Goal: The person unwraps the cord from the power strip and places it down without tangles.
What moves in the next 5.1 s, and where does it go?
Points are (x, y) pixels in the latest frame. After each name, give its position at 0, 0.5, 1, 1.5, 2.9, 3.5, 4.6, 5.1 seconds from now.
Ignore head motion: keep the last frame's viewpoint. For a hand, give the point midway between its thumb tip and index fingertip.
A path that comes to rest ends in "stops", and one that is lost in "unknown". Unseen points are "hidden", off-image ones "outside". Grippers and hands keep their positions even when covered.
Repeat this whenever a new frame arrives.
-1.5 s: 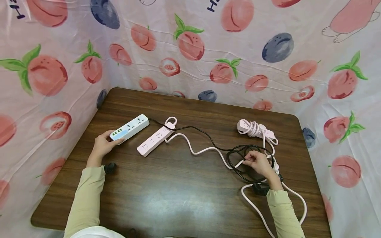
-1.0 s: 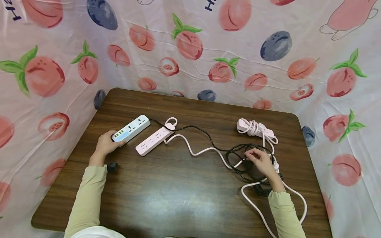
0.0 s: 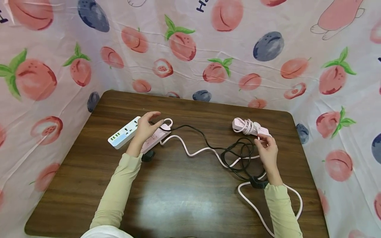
pink power strip with round plug: (251, 128) (251, 128) (249, 127) (248, 126) (251, 127) (251, 128) (243, 113) (222, 110)
left hand: (155, 117) (187, 118) (210, 114) (222, 116) (231, 127) (232, 130) (227, 114) (203, 113)
right hand: (249, 137) (248, 133) (249, 128) (251, 126) (256, 131) (256, 132) (253, 122) (237, 115)

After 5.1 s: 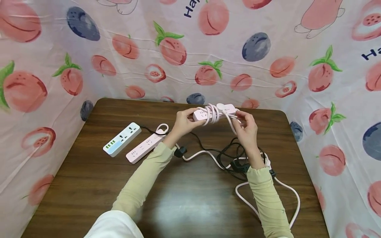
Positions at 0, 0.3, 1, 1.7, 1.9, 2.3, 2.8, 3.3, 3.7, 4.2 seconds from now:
pink power strip with round plug: (214, 112) (201, 117) (186, 134) (190, 135) (190, 134) (191, 134) (191, 131) (191, 131) (188, 126) (176, 118)
left hand: (197, 116) (181, 122) (167, 140) (170, 139) (170, 138) (171, 138) (171, 135) (172, 135) (167, 129) (153, 123)
right hand: (229, 116) (217, 118) (188, 129) (190, 132) (190, 132) (190, 131) (191, 128) (192, 130) (190, 125) (205, 132)

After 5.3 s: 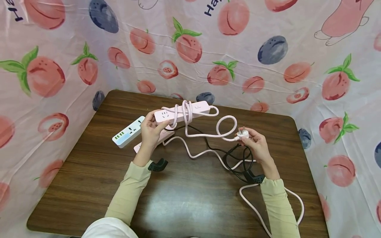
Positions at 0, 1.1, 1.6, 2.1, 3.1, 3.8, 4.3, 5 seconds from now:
pink power strip with round plug: (183, 112) (170, 107) (176, 110) (181, 115) (179, 117) (171, 110) (176, 119) (171, 110)
left hand: (160, 116) (145, 111) (151, 112) (155, 116) (154, 119) (146, 113) (151, 118) (146, 113)
right hand: (233, 133) (239, 150) (231, 137) (197, 121) (217, 116) (213, 141) (226, 115) (231, 143)

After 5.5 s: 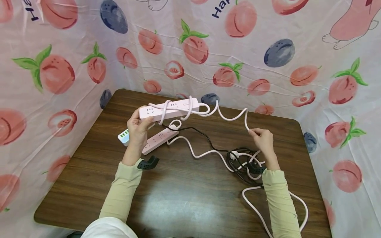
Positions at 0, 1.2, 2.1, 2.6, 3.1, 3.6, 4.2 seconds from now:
pink power strip with round plug: (170, 109) (146, 107) (170, 118) (169, 125) (165, 116) (166, 120) (145, 123)
right hand: (242, 131) (250, 145) (182, 125) (191, 120) (197, 136) (200, 132) (245, 115)

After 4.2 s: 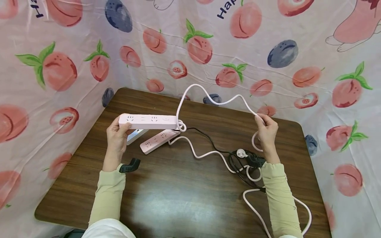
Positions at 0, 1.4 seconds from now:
pink power strip with round plug: (148, 122) (129, 142)
left hand: (124, 119) (110, 150)
right hand: (248, 116) (248, 142)

